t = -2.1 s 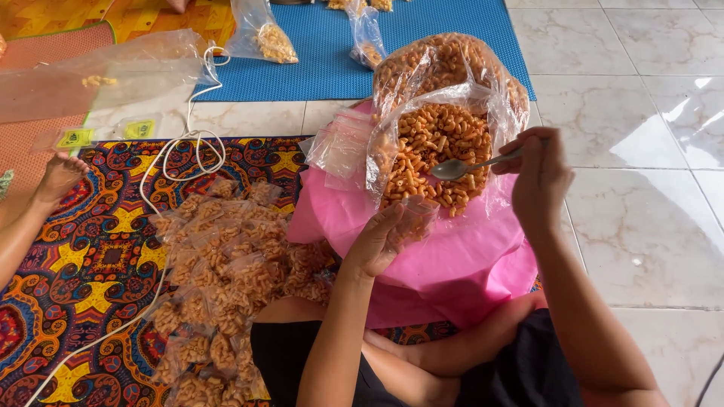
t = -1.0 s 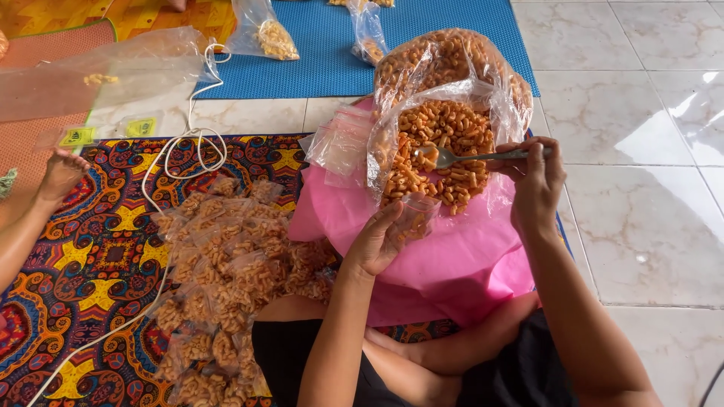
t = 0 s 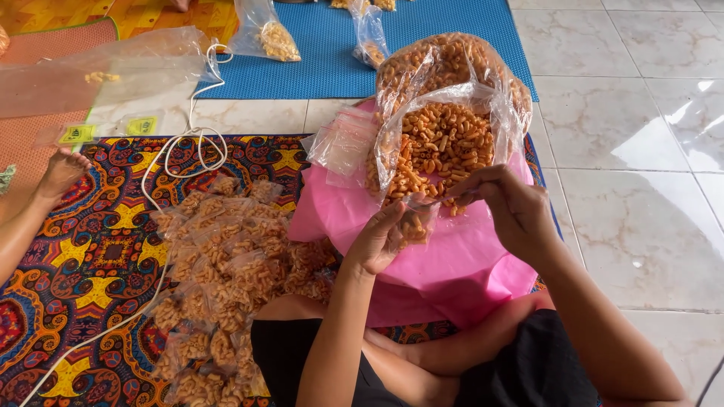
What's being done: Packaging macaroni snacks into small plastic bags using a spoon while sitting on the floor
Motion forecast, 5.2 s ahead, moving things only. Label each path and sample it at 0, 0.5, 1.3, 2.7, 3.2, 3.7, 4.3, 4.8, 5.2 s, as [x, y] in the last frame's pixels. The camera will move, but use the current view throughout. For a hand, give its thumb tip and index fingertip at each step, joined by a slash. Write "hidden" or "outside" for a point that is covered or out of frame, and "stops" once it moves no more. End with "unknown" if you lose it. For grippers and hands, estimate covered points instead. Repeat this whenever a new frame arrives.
metal spoon: [450, 197] [455, 189] [468, 169] [455, 190] [465, 177] [465, 167] [465, 166] [478, 167] [457, 177]
left hand: [401, 201]/[420, 195] [408, 201]/[424, 205] [400, 202]/[424, 207] [403, 196]/[410, 209] [400, 205]/[417, 206] [397, 203]/[421, 207] [395, 200]/[419, 197] stops
right hand: [484, 184]/[467, 185] [529, 160]/[503, 167] [509, 159]/[491, 162] [497, 181]/[480, 184] [538, 167]/[514, 166] [510, 156]/[492, 160] [521, 153]/[502, 157] [559, 139]/[534, 147] [505, 166]/[485, 158]

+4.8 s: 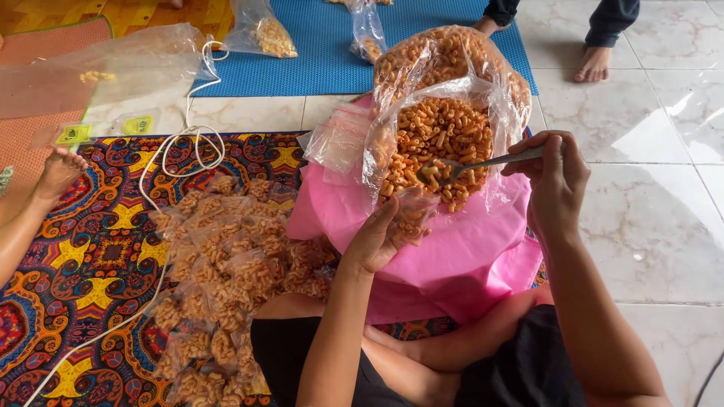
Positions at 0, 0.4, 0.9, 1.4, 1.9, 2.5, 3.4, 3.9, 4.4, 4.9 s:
metal spoon: [477, 164] [457, 174] [450, 187] [504, 129] [470, 154] [473, 175] [459, 186] [461, 182] [465, 185] [486, 169]
right hand: [559, 135]/[535, 143] [505, 162]/[485, 154] [496, 169]/[474, 167] [548, 141]/[532, 140] [501, 166]/[484, 168] [522, 181]/[505, 182] [513, 187]/[491, 183] [526, 173]/[502, 174] [522, 159]/[499, 172] [533, 148]/[512, 161]

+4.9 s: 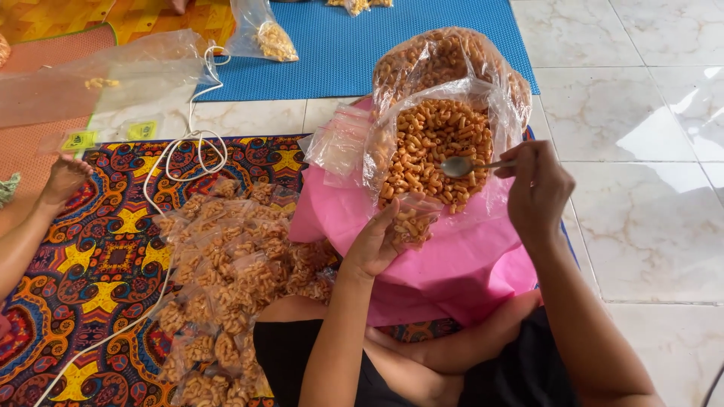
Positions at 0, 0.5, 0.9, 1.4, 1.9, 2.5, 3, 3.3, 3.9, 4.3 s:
metal spoon: [482, 166] [459, 165] [455, 161] [472, 166] [454, 180] [474, 159] [450, 158] [467, 157] [456, 179] [453, 181]
right hand: [528, 144]/[508, 158] [514, 155]/[493, 159] [514, 154]/[495, 155] [553, 142]/[529, 149] [524, 174]/[496, 173] [547, 151]/[520, 156] [499, 153]/[481, 156] [530, 152]/[509, 156] [521, 157]/[495, 165] [514, 176]/[489, 181]

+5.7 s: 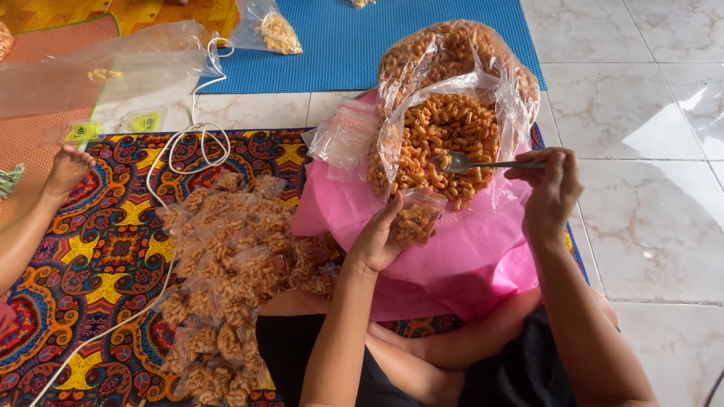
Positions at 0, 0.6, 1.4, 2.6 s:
metal spoon: [486, 164] [457, 182] [476, 180] [499, 237]
small clear zip bag of macaroni: [417, 218] [416, 219] [418, 222] [433, 232]
left hand: [397, 191]/[424, 192] [399, 198]/[419, 201] [421, 219]/[417, 211] [437, 231]/[442, 212]
right hand: [565, 154]/[539, 156] [512, 168]/[485, 170] [561, 152]/[528, 164] [465, 234]/[461, 217]

